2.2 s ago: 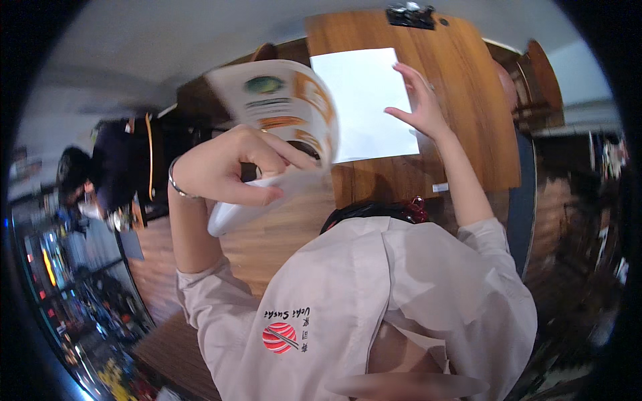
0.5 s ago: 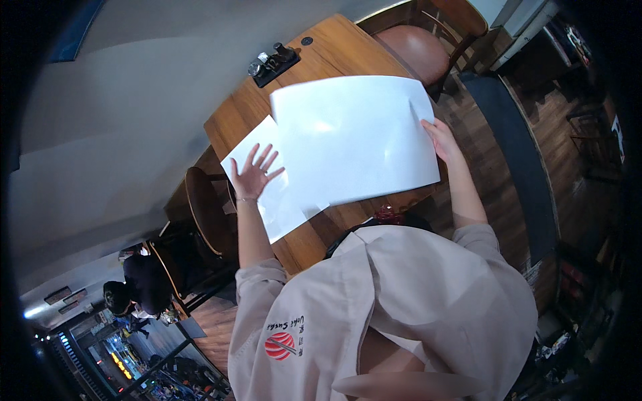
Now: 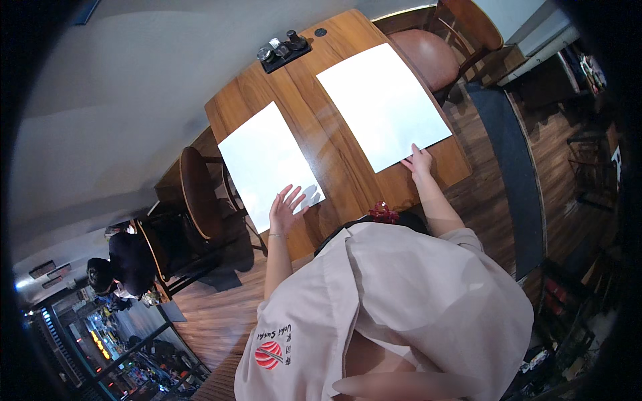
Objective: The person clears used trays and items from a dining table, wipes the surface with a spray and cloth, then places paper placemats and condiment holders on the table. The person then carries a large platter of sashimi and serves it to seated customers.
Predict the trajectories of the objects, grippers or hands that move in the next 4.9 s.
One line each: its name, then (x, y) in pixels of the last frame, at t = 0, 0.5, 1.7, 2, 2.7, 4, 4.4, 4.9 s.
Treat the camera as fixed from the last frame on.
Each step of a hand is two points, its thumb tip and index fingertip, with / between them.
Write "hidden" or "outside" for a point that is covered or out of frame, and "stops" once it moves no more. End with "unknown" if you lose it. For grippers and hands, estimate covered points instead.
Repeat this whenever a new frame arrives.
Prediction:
left hand: (277, 194)/(291, 185) (278, 197)/(290, 188) (288, 203)/(303, 199) (330, 215)/(336, 225) (371, 301)/(369, 303) (376, 387)/(377, 385) stops
right hand: (412, 144)/(411, 144) (414, 139)/(412, 139) (415, 175)/(410, 181) (406, 252)/(401, 254) (366, 378)/(366, 378) outside outside outside

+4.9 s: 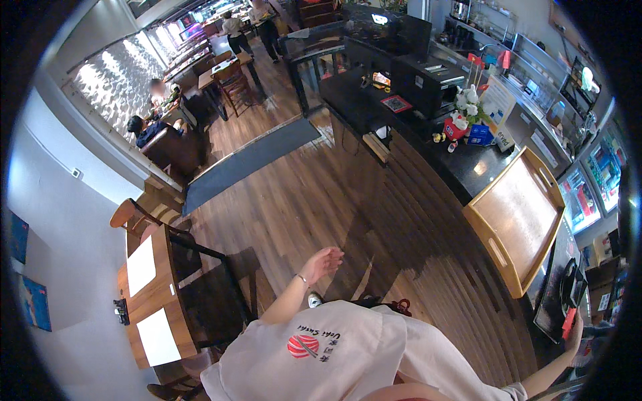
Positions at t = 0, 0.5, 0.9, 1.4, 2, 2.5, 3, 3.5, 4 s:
black plates with red-sleeved chopsticks: (571, 291) (574, 291) (578, 289) (588, 304) (534, 248) (329, 209) (311, 181) (302, 166) (242, 187)
small black sauce dish: hidden hidden hidden hidden hidden (337, 205) (314, 182) (306, 162) (242, 184)
left hand: (328, 250)/(338, 250) (332, 252)/(342, 252) (324, 252)/(335, 250) (319, 249)/(330, 248) (273, 249)/(285, 249) (239, 260)/(251, 253) (288, 317)/(291, 317) (341, 322)/(345, 324) (331, 330)/(335, 333)
right hand: (580, 310)/(573, 310) (578, 316)/(574, 312) (576, 320)/(580, 312) (584, 331)/(580, 336) (546, 282)/(545, 273) (358, 200)/(366, 186) (329, 162)/(332, 156) (316, 147)/(315, 144) (251, 168)/(249, 162)

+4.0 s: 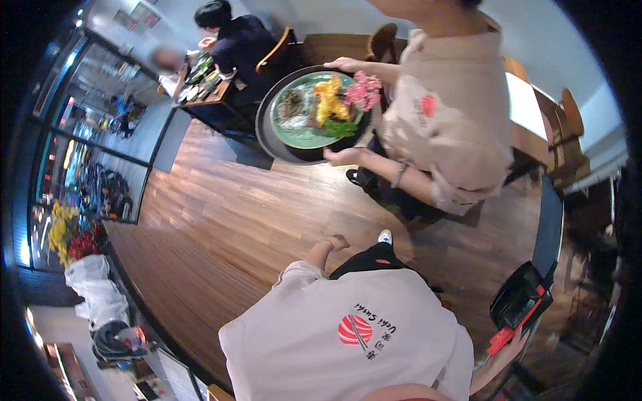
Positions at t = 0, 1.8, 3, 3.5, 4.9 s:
black plates with red-sleeved chopsticks: (520, 301) (485, 136) (494, 114) stops
small black sauce dish: (522, 303) (483, 125) (468, 95) (459, 97) (441, 99)
left hand: (350, 247)/(346, 246) (479, 136)/(486, 117) (459, 81)/(478, 103) (451, 87)/(468, 110) (440, 109)/(444, 88)
right hand: (521, 328)/(528, 325) (490, 151)/(492, 153) (507, 123)/(512, 126) (471, 104)/(456, 79) (462, 112)/(459, 92)

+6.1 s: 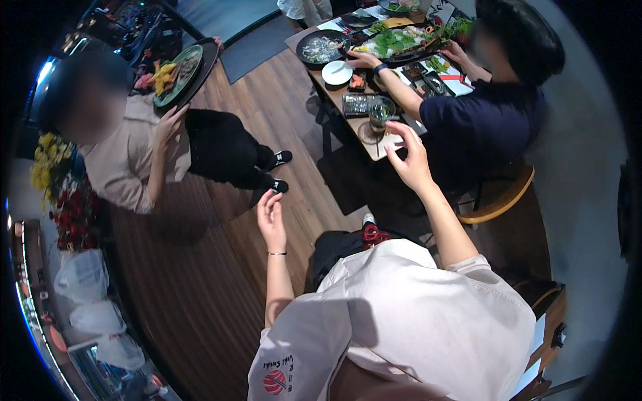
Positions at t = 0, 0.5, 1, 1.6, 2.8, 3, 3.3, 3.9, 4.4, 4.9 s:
boat-shaped sashimi platter: (399, 42) (399, 42) (424, 43) (408, 33) (231, 157) (217, 189) (202, 216) (197, 234) (191, 236) (187, 242)
left hand: (277, 202)/(272, 190) (309, 86)/(311, 79) (366, 28)/(379, 38) (376, 13)/(391, 21) (207, 160)/(218, 164) (196, 192)/(208, 195) (185, 218)/(195, 219) (182, 234)/(190, 236) (177, 237)/(184, 239) (169, 243)/(179, 245)
right hand: (391, 147)/(391, 126) (436, 59)/(436, 60) (456, 47)/(443, 45) (452, 33)/(441, 31) (233, 172)/(235, 166) (216, 206)/(219, 198) (200, 236)/(205, 226) (192, 253)/(198, 243) (187, 255)/(194, 246) (181, 262)/(187, 254)

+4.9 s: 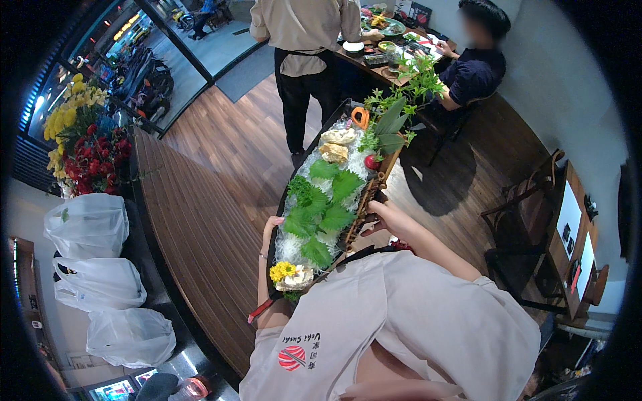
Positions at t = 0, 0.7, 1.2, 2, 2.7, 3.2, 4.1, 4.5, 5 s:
boat-shaped sashimi platter: (323, 200) (368, 166) (395, 144) (427, 81) (423, 77) (425, 71) (432, 69) (426, 70) (426, 66)
left hand: (277, 218)/(299, 218) (313, 185)/(337, 187) (342, 159)/(366, 164) (377, 82)/(393, 92) (375, 87)/(396, 96) (375, 76)/(399, 84) (387, 65)/(398, 79) (377, 72)/(391, 85) (378, 60)/(389, 74)
right hand: (363, 206)/(356, 198) (420, 170)/(404, 172) (449, 150)/(430, 155) (472, 87)/(461, 91) (468, 79)/(462, 87) (468, 80)/(469, 88) (477, 73)/(463, 75) (475, 73)/(460, 77) (474, 77)/(462, 82)

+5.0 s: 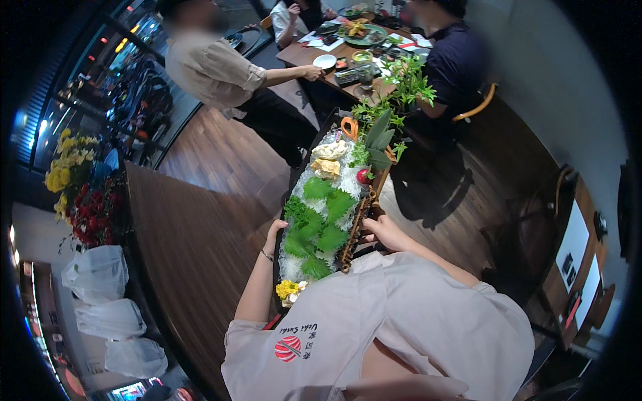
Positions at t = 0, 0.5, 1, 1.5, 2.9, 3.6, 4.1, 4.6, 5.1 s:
boat-shaped sashimi platter: (321, 213) (324, 203) (328, 196) (327, 192) (334, 194) (338, 193) (337, 191) (342, 189) (333, 172)
left hand: (282, 221)/(296, 222) (284, 208)/(296, 211) (289, 202)/(301, 204) (289, 203)/(305, 203) (300, 215)/(311, 210) (300, 209)/(319, 200) (288, 224)/(310, 209) (350, 249)/(354, 234) (350, 211)/(348, 184)
right hand: (360, 221)/(357, 216) (361, 220)/(358, 227) (371, 207)/(369, 210) (372, 196)/(372, 202) (382, 192)/(374, 189) (388, 184)/(378, 176) (388, 178)/(378, 177) (391, 168)/(384, 170) (372, 167)/(364, 168)

